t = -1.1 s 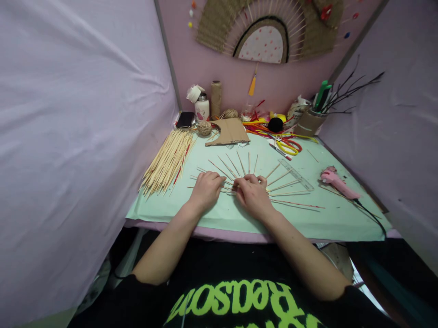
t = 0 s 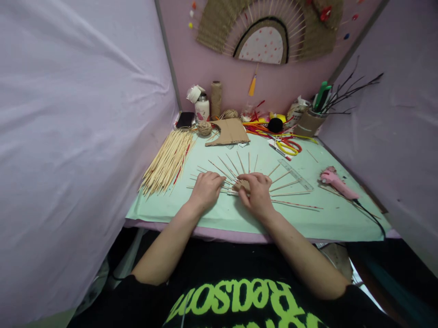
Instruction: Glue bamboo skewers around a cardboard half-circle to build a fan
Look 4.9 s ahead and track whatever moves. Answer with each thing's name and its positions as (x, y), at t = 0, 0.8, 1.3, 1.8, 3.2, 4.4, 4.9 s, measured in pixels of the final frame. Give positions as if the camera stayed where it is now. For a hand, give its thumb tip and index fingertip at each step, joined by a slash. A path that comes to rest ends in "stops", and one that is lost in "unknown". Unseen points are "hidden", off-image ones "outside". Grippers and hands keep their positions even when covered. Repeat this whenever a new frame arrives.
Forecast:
pink hot glue gun: (336, 182) (330, 178) (331, 178) (326, 171) (255, 184) (259, 184) (260, 186)
left hand: (219, 183)/(226, 180) (222, 170)/(229, 172) (224, 172)/(228, 174) (226, 173)/(226, 177) (220, 168)/(222, 171) (221, 171)/(223, 174) (220, 172)/(222, 175)
right hand: (242, 187)/(237, 180) (331, 171)/(331, 175) (327, 180)/(335, 182) (317, 176)/(314, 183) (255, 186)/(254, 195) (259, 188)/(259, 197) (261, 190)/(259, 196)

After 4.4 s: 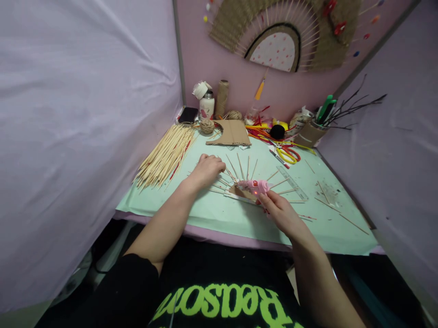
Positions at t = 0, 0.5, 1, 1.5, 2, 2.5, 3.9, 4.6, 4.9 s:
pink hot glue gun: (259, 189) (260, 191) (303, 178) (327, 190) (333, 195) stops
left hand: (220, 171)/(221, 175) (219, 172)/(220, 175) (219, 173)/(220, 178) (220, 173)/(221, 178) (222, 174)/(222, 179) (225, 175)/(224, 179) (225, 174)/(226, 175) (229, 179)/(229, 181) (230, 179)/(228, 182)
right hand: (258, 192)/(255, 202) (259, 194)/(256, 200) (298, 184)/(294, 188) (324, 191)/(329, 191) (274, 186)/(273, 180) (242, 189)/(238, 185) (240, 191)/(235, 185) stops

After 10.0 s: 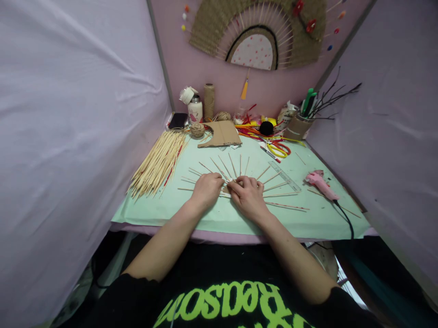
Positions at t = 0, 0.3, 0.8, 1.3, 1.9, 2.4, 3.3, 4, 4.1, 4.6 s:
left hand: (221, 183)/(224, 186) (221, 183)/(223, 186) (222, 183)/(224, 185) (220, 181)/(226, 179) (220, 180)/(225, 177) (219, 181)/(226, 172) stops
right hand: (232, 190)/(227, 186) (232, 190)/(228, 186) (233, 190)/(229, 184) (237, 188)/(235, 184) (239, 186)/(236, 190) (232, 191)/(229, 188) stops

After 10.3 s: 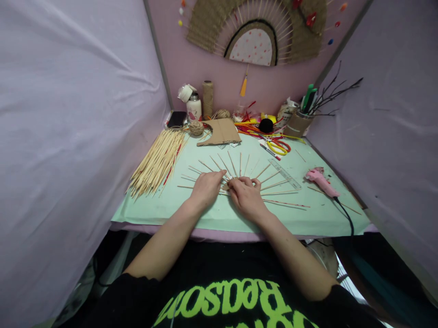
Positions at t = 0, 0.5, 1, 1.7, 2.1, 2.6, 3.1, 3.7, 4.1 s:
pink hot glue gun: (322, 181) (322, 181) (322, 181) (322, 181) (322, 181) (322, 181) (319, 178) (337, 168) (284, 174)
left hand: (218, 180)/(225, 172) (218, 180)/(225, 172) (218, 180)/(225, 172) (218, 180)/(225, 172) (218, 180)/(225, 171) (216, 180)/(225, 171) (220, 166)/(227, 165) stops
right hand: (231, 189)/(228, 188) (231, 189)/(228, 188) (231, 189)/(229, 189) (231, 189)/(229, 188) (235, 189)/(233, 185) (293, 172)/(295, 177) (314, 182)/(324, 186) (327, 172)/(329, 172) (280, 176)/(277, 183)

